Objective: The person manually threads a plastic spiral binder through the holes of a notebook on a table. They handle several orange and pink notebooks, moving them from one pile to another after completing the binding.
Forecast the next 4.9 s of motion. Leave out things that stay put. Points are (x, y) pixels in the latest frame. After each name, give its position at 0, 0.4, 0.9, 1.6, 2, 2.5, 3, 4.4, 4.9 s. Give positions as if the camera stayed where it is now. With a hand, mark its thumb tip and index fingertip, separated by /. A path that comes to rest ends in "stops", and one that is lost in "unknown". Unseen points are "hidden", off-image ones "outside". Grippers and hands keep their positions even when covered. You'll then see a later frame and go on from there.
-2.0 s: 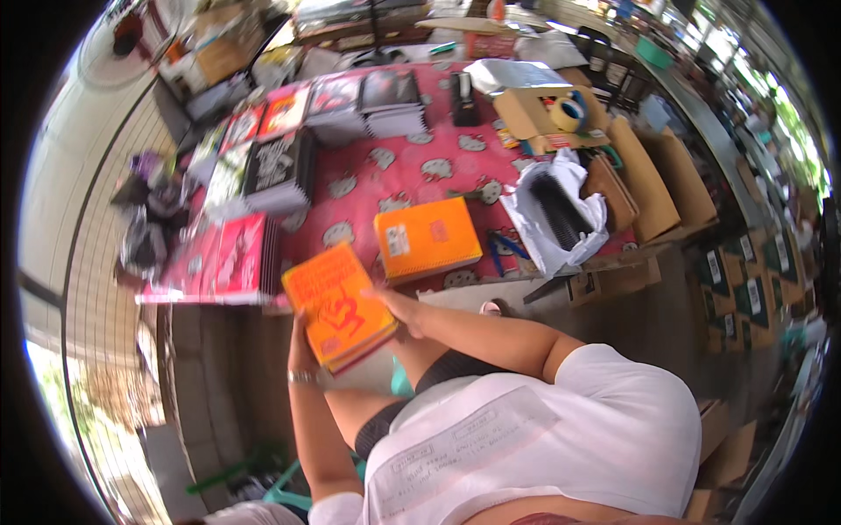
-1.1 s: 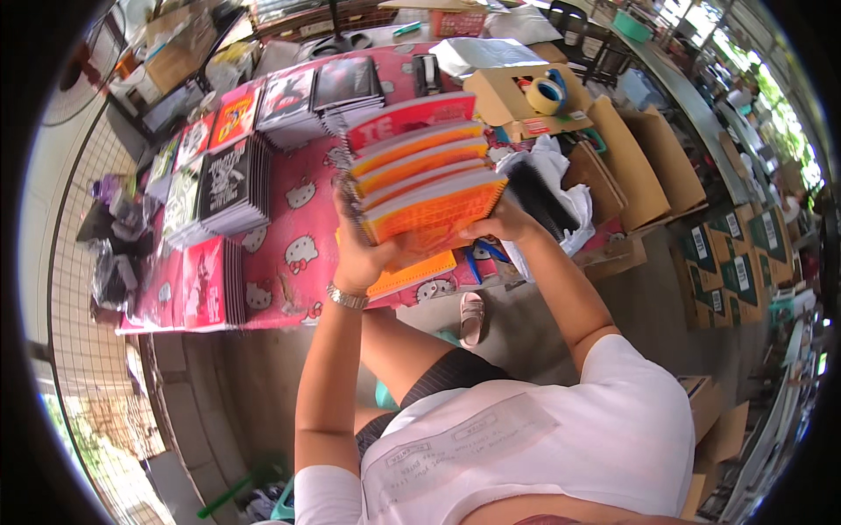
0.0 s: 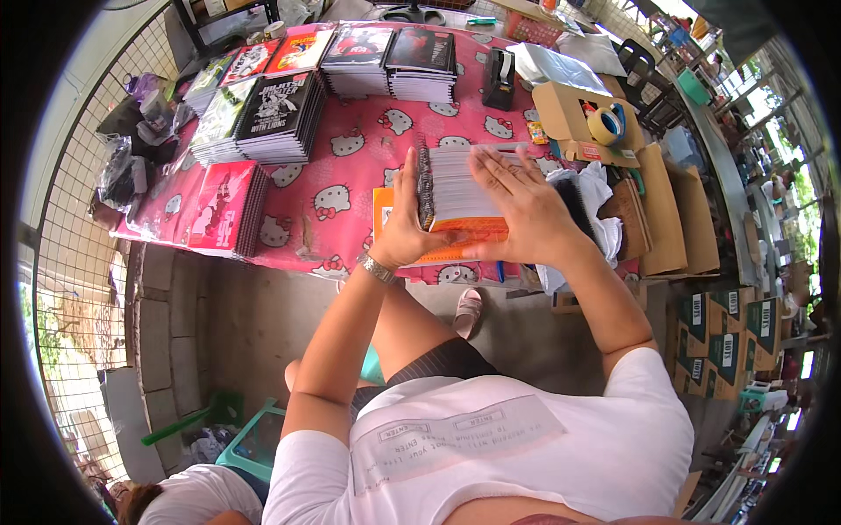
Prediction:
stack of orange and pink spiral notebooks: (467, 197) (485, 192) (450, 175) (173, 211) (188, 207) (203, 196) stops
orange gymnastics notebook: (423, 227) (423, 227) (423, 227) (423, 227) (423, 227) (423, 227) (423, 227) (410, 204) (410, 205)
left hand: (458, 238)/(412, 148) (465, 235)/(419, 153) (442, 234)/(408, 159) (179, 177)/(189, 191) (194, 181)/(198, 196) (199, 156)/(182, 148) (452, 265)/(459, 247) (460, 215)/(446, 203) (466, 219)/(471, 199)
right hand: (469, 255)/(474, 153) (517, 235)/(520, 184) (490, 222)/(489, 179) (200, 201)/(220, 200) (206, 197)/(227, 210) (571, 183)/(580, 173) (573, 214)/(577, 208) (487, 217)/(481, 202) (494, 212)/(490, 194)

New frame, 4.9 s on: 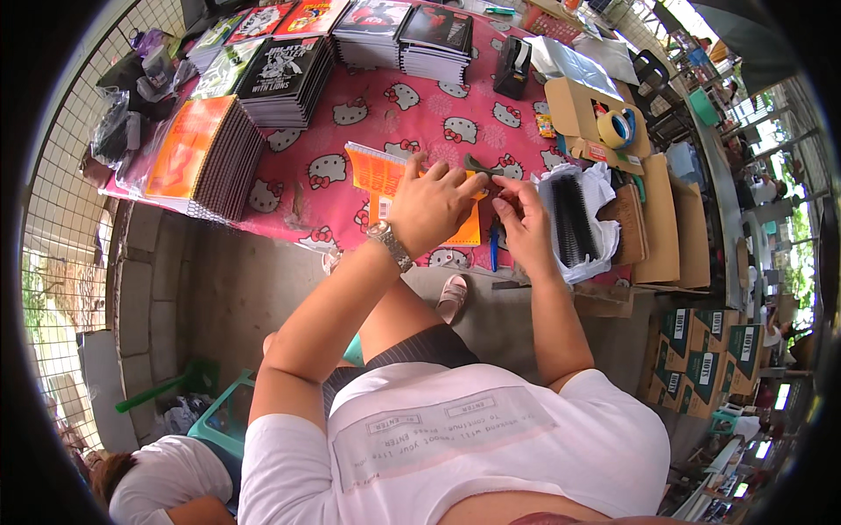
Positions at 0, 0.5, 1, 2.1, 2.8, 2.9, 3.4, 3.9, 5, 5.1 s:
orange gymnastics notebook: (411, 181) (408, 181) (405, 173) (411, 201) (404, 205) (405, 204) (405, 205) (408, 212) (407, 177) (413, 178)
black spiral coil: (520, 230) (514, 232) (501, 235) (514, 276) (483, 229) (472, 223) (453, 214) (428, 211) (405, 150) (412, 151)
dark green rubber pad: (482, 167) (482, 167) (486, 162) (494, 223) (430, 191) (457, 190) (409, 187) (408, 166) (485, 168) (485, 168)
left hand: (468, 202)/(475, 181) (467, 202)/(473, 190) (452, 205)/(436, 182) (450, 244)/(438, 211) (408, 209)/(386, 187) (416, 214)/(395, 191) (413, 215)/(389, 191) (382, 205)/(365, 180) (372, 179)/(364, 176) (372, 180)/(364, 178)
right hand: (499, 198)/(495, 179) (488, 200)/(488, 184) (472, 157)/(489, 160) (492, 223)/(462, 211) (435, 194)/(425, 185) (453, 192)/(424, 183) (444, 196)/(418, 187) (442, 152)/(397, 150) (498, 215)/(512, 199) (494, 243)/(514, 224)

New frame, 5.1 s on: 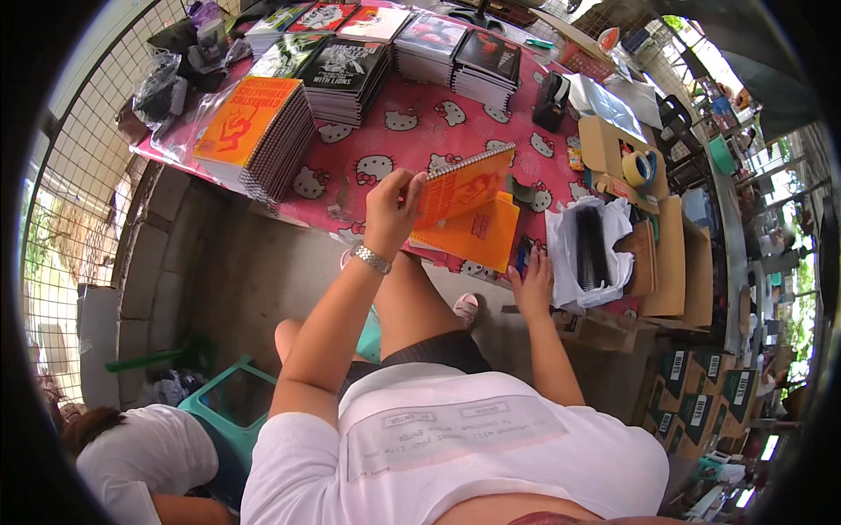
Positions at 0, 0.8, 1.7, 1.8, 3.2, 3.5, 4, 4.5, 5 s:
orange gymnastics notebook: (460, 188) (465, 188) (355, 188) stops
orange gymnastics notebook: (470, 231) (470, 231) (470, 231) (470, 231) (489, 193) (487, 193) (475, 198) (471, 199) (469, 194)
black spiral coil: (463, 163) (467, 171) (325, 179) stops
black spiral coil: hidden hidden hidden (588, 227) (545, 242) (539, 241) (519, 269) (542, 251) (540, 245)
blue-handled cutting pliers: (523, 255) (447, 242) (524, 258) stops
left hand: (423, 183)/(415, 180) (419, 200)/(422, 186) (464, 261)/(478, 246) (463, 262)/(475, 252) (506, 215)/(495, 202) (503, 215)/(492, 204) (493, 223)/(483, 213) (508, 228)/(513, 218) (508, 226)/(511, 218)
right hand: (517, 261)/(537, 246) (453, 244)/(440, 225) (577, 244)/(586, 236) (582, 239)/(587, 233) (534, 230)/(533, 219) (527, 232)/(525, 218) (514, 243)/(510, 227) (530, 231)/(531, 219) (527, 225)/(527, 215)

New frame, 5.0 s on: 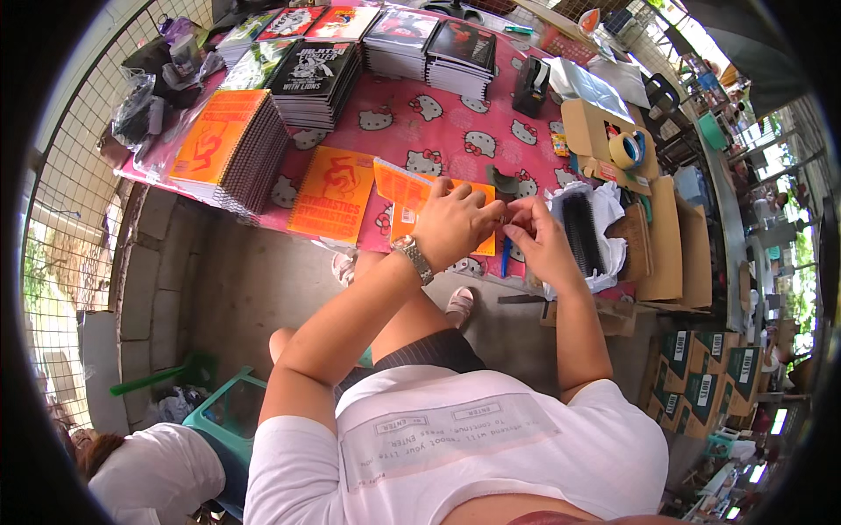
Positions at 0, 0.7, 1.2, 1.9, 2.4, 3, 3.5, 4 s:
orange gymnastics notebook: (432, 197) (436, 204) (442, 203) (446, 200) (446, 209) stops
black spiral coil: (526, 239) (529, 259) (538, 271) (526, 258) (503, 236) (493, 229) (479, 212) (482, 214)
dark green rubber pad: (503, 180) (514, 217) (494, 208) (505, 213) (471, 192) (466, 186) (470, 188) hidden
left hand: (490, 221)/(494, 212) (475, 235)/(462, 210) (474, 241)/(467, 212) (476, 237)/(467, 200) (450, 216)/(438, 189) (451, 218)/(438, 183) (415, 205)/(404, 189) (420, 209)/(406, 194)
right hand: (510, 218)/(511, 208) (552, 208)/(517, 195) (495, 221)/(483, 210) (532, 214)/(497, 201) (503, 199)/(470, 186) (462, 187)/(443, 181) (466, 200)/(460, 185) (447, 224)/(455, 203)

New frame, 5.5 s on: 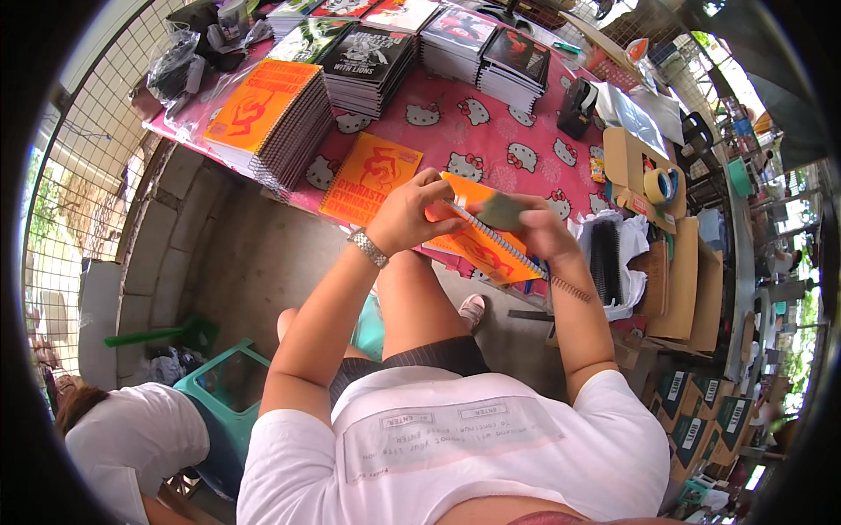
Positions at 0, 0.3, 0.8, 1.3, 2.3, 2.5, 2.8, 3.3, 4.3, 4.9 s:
orange gymnastics notebook: (486, 240) (487, 242) (483, 238) (485, 228) (482, 196) (487, 195) (487, 192) (480, 186) (377, 190) (377, 190)
orange gymnastics notebook: hidden hidden hidden hidden (474, 242) (474, 242) (474, 242) (474, 242) (485, 223) (484, 199)
black spiral coil: (526, 260) (521, 256) (511, 246) (504, 216) (491, 171) (495, 172) (493, 174) (487, 178) (408, 207) (408, 207)
black spiral coil: hidden hidden hidden hidden hidden hidden hidden hidden (611, 245) (564, 250)
dark green rubber pad: (502, 213) (497, 206) (479, 199) (499, 172) (547, 208) stops
blue-handled cutting pliers: (534, 276) (534, 276) (534, 276) (534, 276) (506, 243) (462, 233) (459, 234) (463, 252) (535, 273) (535, 273)
left hand: (458, 226)/(450, 201) (461, 225)/(454, 200) (456, 222)/(450, 200) (451, 205)/(442, 191) (450, 187)/(437, 187) (454, 189)/(444, 180) (445, 196)/(444, 184) (436, 201)/(438, 188) (485, 266)/(499, 259) (513, 219)/(510, 210)
right hand: (519, 217)/(485, 197) (517, 211)/(483, 197) (500, 209)/(470, 195) (495, 183)/(494, 169) (502, 256)/(522, 219) (462, 256)/(477, 213) (459, 253)/(470, 210) (475, 255)/(464, 225) (608, 252)/(614, 246) (551, 229)/(551, 220)

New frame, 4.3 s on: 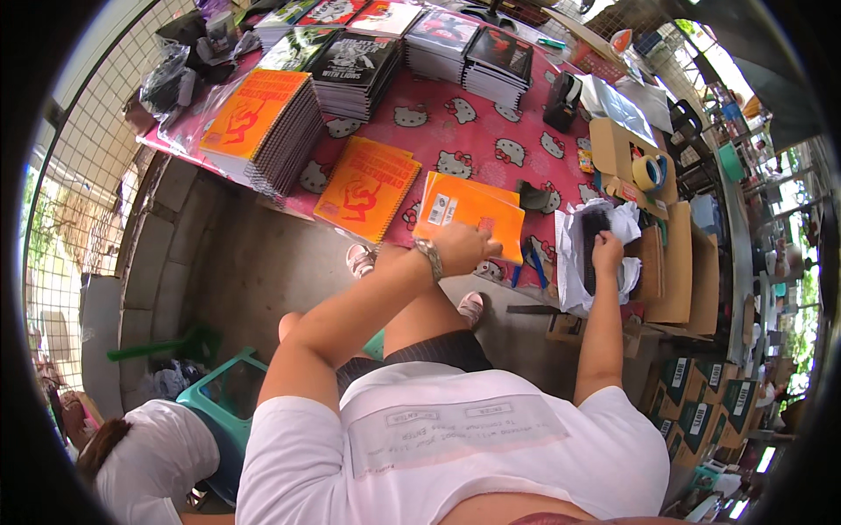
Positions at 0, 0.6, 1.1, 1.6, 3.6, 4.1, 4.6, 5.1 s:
orange gymnastics notebook: (470, 215) (466, 191) (462, 196) (457, 196) (460, 202) (460, 203) (457, 203) (464, 208)
black spiral coil: (599, 230) (550, 236) (542, 250) (543, 246) (538, 271) (550, 267) (532, 243) (528, 235)
dark green rubber pad: (536, 197) (536, 197) (536, 197) (536, 197) (521, 207) (533, 223) (510, 202) (487, 191)
left hand: (474, 258)/(488, 250) (497, 210)/(493, 200) (503, 225)/(492, 210) (514, 231)/(520, 217) (491, 241)/(486, 215) (491, 241)/(486, 214) (469, 207)/(458, 181) (472, 212)/(462, 184)
right hand: (597, 237)/(602, 230) (536, 216)/(535, 208) (526, 229)/(527, 221) (530, 231)/(534, 208) (526, 225)/(520, 199) (517, 235)/(513, 218) (529, 206)/(511, 195) (512, 200)/(498, 193)

